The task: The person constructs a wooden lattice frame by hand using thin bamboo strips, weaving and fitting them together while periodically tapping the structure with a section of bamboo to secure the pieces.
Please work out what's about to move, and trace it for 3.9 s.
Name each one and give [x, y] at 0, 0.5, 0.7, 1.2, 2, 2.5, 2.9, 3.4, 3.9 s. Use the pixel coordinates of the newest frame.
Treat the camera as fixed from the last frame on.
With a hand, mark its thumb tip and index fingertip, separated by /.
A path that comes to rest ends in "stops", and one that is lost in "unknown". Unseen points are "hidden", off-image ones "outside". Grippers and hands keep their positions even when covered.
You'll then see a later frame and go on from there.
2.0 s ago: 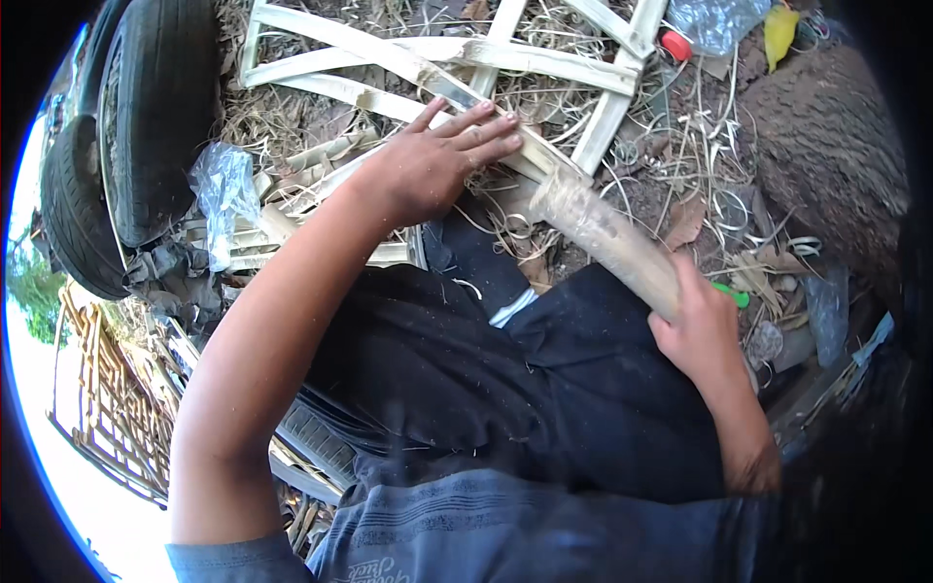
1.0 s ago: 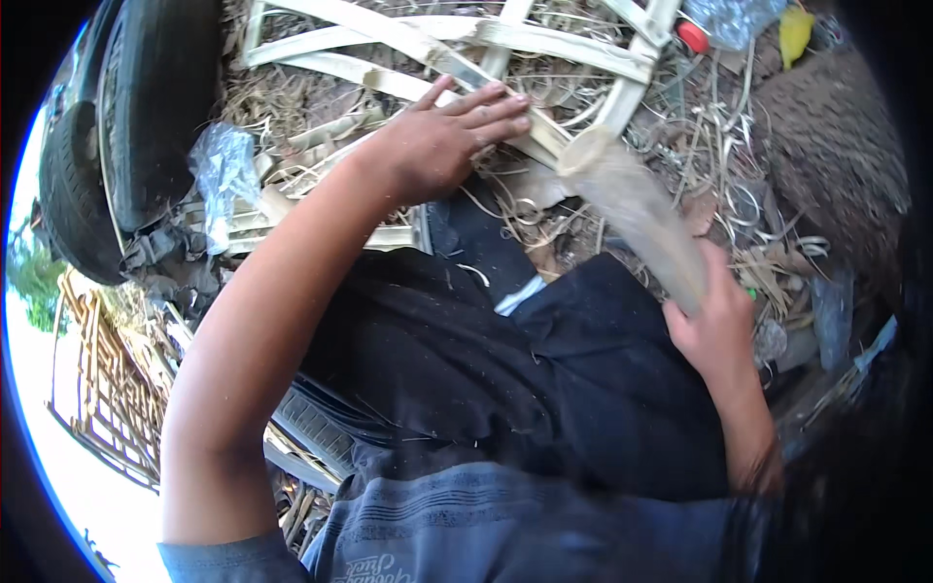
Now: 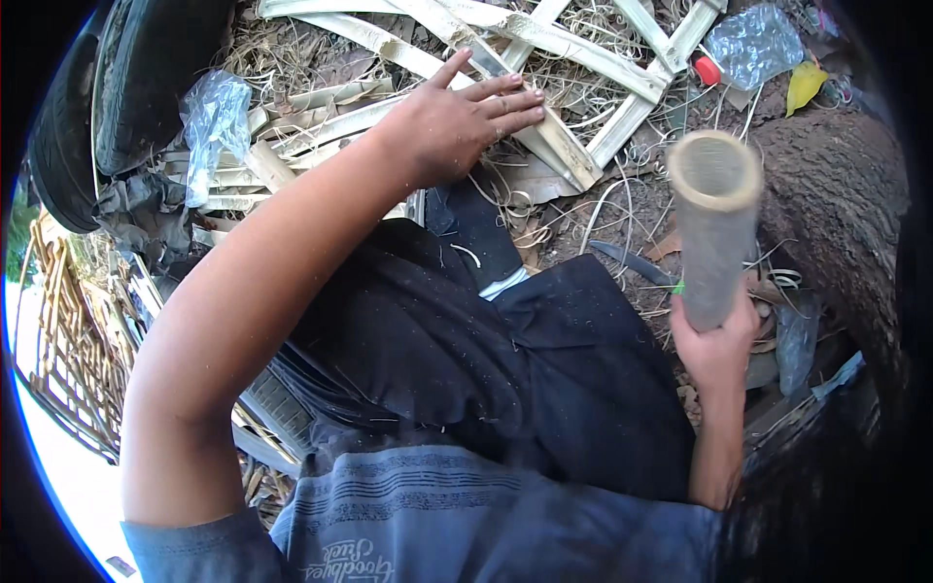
thick bamboo tube section: [713, 240] [717, 231] [724, 233] [656, 240] [657, 246] [654, 259] [623, 274] [636, 265] [707, 260]
bamboo strip lattice frame: [528, 29] [544, 25] [552, 25] [548, 24] [548, 32] [547, 35] [544, 37] [547, 35] [553, 24]
left hand: [478, 131]/[543, 110] [534, 150]/[591, 117] [536, 162]/[594, 119] [528, 172]/[588, 123] [521, 164]/[592, 119] [520, 165]/[595, 121] stops
right hand: [684, 297]/[712, 264] [706, 306]/[737, 278] [712, 314]/[737, 289] [689, 338]/[709, 302] [689, 333]/[707, 304] [677, 339]/[697, 309] [671, 340]/[690, 307] [673, 338]/[699, 310] [680, 337]/[702, 309]

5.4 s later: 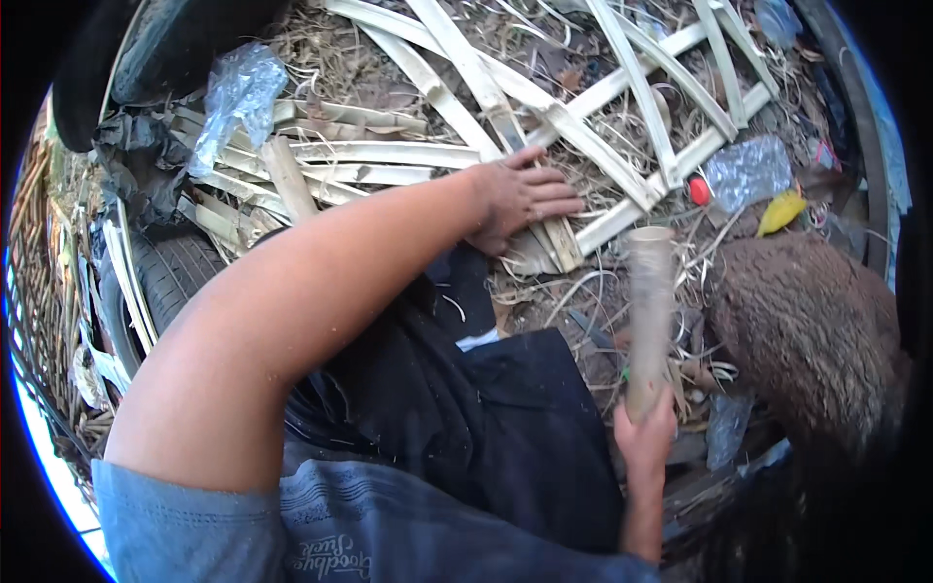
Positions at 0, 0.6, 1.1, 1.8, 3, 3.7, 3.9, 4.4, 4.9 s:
thick bamboo tube section: [650, 324] [608, 325] [608, 335] [715, 346] [602, 477] stops
bamboo strip lattice frame: [583, 99] [583, 100] [588, 97] [595, 94] hidden hidden hidden [172, 62] [245, 32]
left hand: [499, 241]/[582, 203] [500, 240]/[581, 205] [503, 238]/[586, 201] [526, 222]/[576, 201] unknown
right hand: [626, 406]/[660, 377] [626, 402]/[654, 379] [615, 405]/[640, 381] [664, 413]/[699, 395] [658, 428]/[696, 414] [540, 392]/[628, 370] [489, 359]/[533, 323] [420, 252]/[425, 221] [425, 251]/[422, 220]

